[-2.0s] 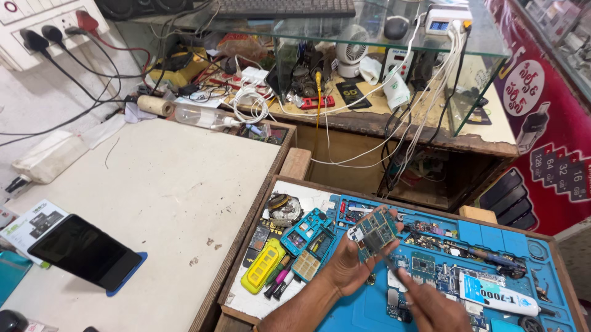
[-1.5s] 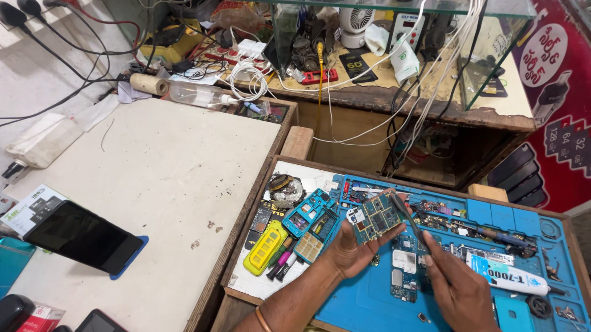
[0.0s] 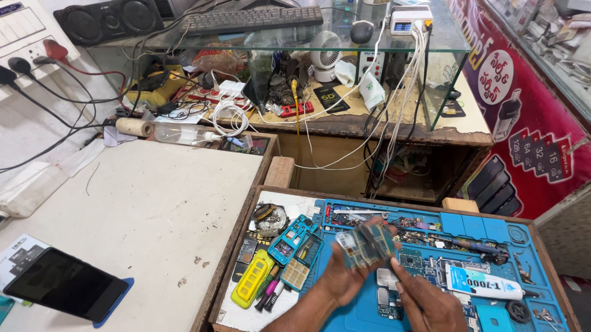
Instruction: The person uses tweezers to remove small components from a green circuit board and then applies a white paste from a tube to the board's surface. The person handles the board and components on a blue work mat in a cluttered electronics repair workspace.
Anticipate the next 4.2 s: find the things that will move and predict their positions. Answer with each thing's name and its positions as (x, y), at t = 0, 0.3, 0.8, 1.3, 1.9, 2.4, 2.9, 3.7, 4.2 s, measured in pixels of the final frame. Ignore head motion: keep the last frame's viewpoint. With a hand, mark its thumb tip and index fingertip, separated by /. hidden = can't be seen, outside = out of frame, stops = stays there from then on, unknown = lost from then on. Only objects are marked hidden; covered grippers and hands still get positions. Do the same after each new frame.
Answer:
grey and white toothbrush: (395, 266) (388, 258) (381, 268) (384, 268) (387, 267) (397, 258) (388, 262) (376, 276) (375, 275)
large green circuit board with gold frames: (366, 245) (354, 236) (340, 231) (349, 236) (353, 246) (352, 248) (349, 246) (347, 241) (340, 234)
left hand: (329, 247)/(378, 219) (309, 227)/(372, 217) (299, 221)/(354, 209) (320, 227)/(366, 224) (322, 221)/(374, 240) (319, 218)/(367, 243) (322, 213)/(372, 237) (318, 213)/(359, 214) (308, 213)/(342, 204)
right hand: (398, 288)/(393, 257) (398, 286)/(396, 256) (398, 300)/(391, 270) (413, 290)/(406, 278) (409, 299)/(403, 273) (412, 284)/(403, 250) (408, 288)/(396, 255) (394, 301)/(379, 271) (391, 305)/(377, 270)

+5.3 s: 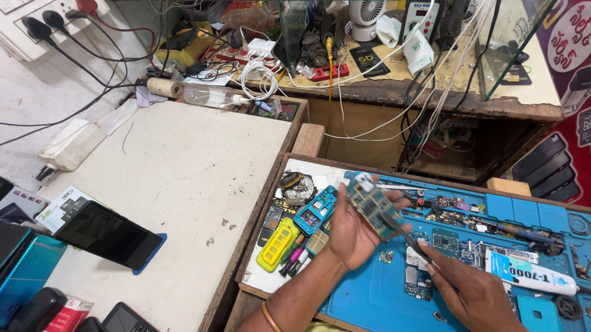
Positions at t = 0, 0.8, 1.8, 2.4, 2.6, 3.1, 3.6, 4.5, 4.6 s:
grey and white toothbrush: (416, 247) (415, 247) (410, 254) (481, 222) (495, 221) (469, 226) (464, 224) (452, 242) (450, 244)
large green circuit board with gold frames: (374, 207) (395, 237) (367, 217) (380, 204) (381, 204) (381, 217) (382, 222) (384, 235) (384, 235)
left hand: (338, 185)/(378, 178) (368, 197)/(418, 224) (339, 185)/(386, 198) (346, 183)/(371, 183) (349, 187)/(369, 180) (361, 194)/(362, 185) (395, 249)/(390, 234) (425, 256)/(428, 246) (422, 254)/(426, 245)
right hand: (429, 274)/(424, 244) (426, 276)/(424, 240) (427, 281)/(414, 247) (480, 258)/(473, 232) (488, 256)/(479, 234) (459, 262)/(460, 243) (455, 265)/(456, 245) (447, 272)/(448, 255) (444, 277)/(446, 260)

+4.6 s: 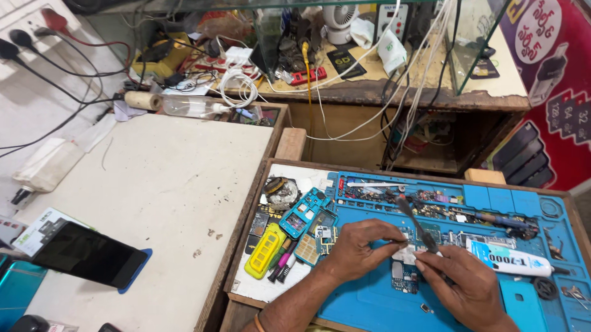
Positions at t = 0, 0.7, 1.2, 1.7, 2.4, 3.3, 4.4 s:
grey and white toothbrush: (426, 236) (429, 251) (442, 242) (436, 237) (421, 237) (390, 250) (399, 249)
small green circuit board: hidden (410, 249) (415, 253) (412, 262) (377, 207) (351, 197) (355, 199)
left hand: (399, 248)/(402, 239) (403, 252)/(403, 228) (402, 255)/(409, 242) (407, 275)/(404, 260) (365, 211)/(382, 196) (363, 209)/(353, 187) (333, 191)/(361, 193)
right hand: (423, 268)/(423, 252) (423, 271)/(424, 258) (430, 266)/(435, 255) (425, 268)/(428, 253) (430, 263)/(430, 231) (401, 279)/(398, 250) (409, 274)/(405, 244)

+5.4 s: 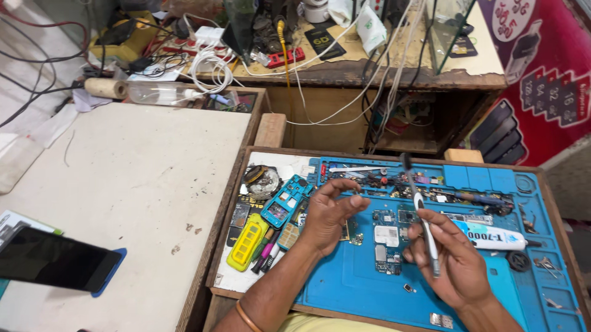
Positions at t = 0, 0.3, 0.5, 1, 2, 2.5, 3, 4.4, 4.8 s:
grey and white toothbrush: (422, 212) (435, 228) (436, 219) (432, 225) (399, 218) (408, 212) (397, 220) (387, 227) (394, 221)
small green circuit board: (356, 193) (360, 195) (364, 198) (372, 207) (385, 232) (391, 244) (353, 189) (360, 195) (357, 193)
left hand: (357, 200)/(354, 186) (364, 205)/(362, 188) (360, 197)/(363, 191) (306, 179)/(380, 193) (336, 197)/(373, 242) (392, 250)/(395, 239) (348, 195)/(342, 194) (357, 211)/(355, 177) (365, 217)/(350, 169)
right hand: (439, 229)/(420, 212) (499, 217)/(424, 209) (526, 222)/(423, 201) (537, 235)/(421, 206) (390, 256)/(389, 240) (404, 246)/(402, 241) (407, 246)/(405, 212) (396, 254)/(393, 226) (401, 248)/(400, 220)

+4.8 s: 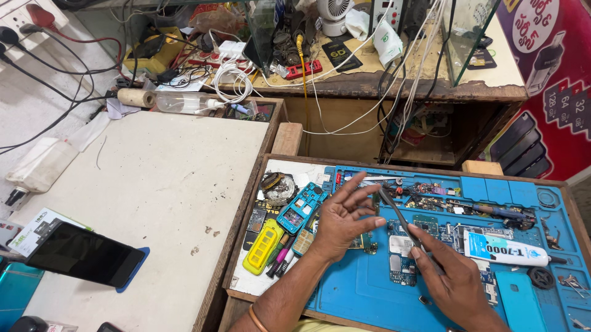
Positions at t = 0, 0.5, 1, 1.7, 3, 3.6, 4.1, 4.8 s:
grey and white toothbrush: (408, 229) (421, 223) (421, 222) (411, 234) (398, 240) (403, 235) (402, 238) (406, 231)
small green circuit board: (371, 199) (362, 227) (363, 229) (379, 203) (373, 207) (370, 209) (371, 211) (380, 213)
left hand: (379, 223)/(365, 175) (359, 197)/(359, 187) (361, 262)/(367, 233) (362, 207)/(381, 189) (370, 226)/(377, 196) (364, 223)/(371, 192) (371, 230)/(375, 197) (370, 225)/(387, 201)
right hand: (416, 256)/(414, 228) (429, 250)/(430, 221) (429, 251)/(429, 223) (416, 257)/(417, 229) (410, 263)/(404, 234) (416, 261)/(410, 234) (414, 263)/(408, 234) (416, 257)/(413, 229)

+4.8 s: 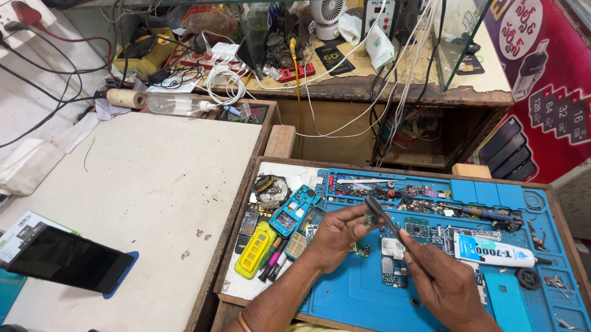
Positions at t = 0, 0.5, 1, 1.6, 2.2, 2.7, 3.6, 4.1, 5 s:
grey and white toothbrush: (397, 234) (391, 238) (380, 244) (389, 238) (412, 225) (392, 232) (429, 211) (440, 212) (407, 230)
small green circuit board: (372, 217) (367, 217) (355, 205) (364, 214) (359, 210) (359, 212) (387, 247) (404, 268) (404, 268)
small green and gold circuit board: (363, 250) (363, 250) (363, 250) (363, 250) (363, 250) (363, 250) (363, 250) (363, 250) (380, 228)
left hand: (362, 229)/(378, 205) (355, 222)/(374, 206) (345, 214)/(359, 193) (359, 227)/(366, 198) (371, 227)/(365, 194) (367, 228)/(363, 196) (369, 230)/(370, 222) (350, 262)/(355, 227) (375, 238)/(378, 215)
right hand: (408, 260)/(405, 232) (403, 267)/(400, 235) (395, 274)/(390, 248) (399, 266)/(396, 236) (421, 249)/(420, 221) (405, 261)/(396, 232) (434, 238)/(426, 221) (442, 241)/(435, 228) (420, 262)/(406, 244)

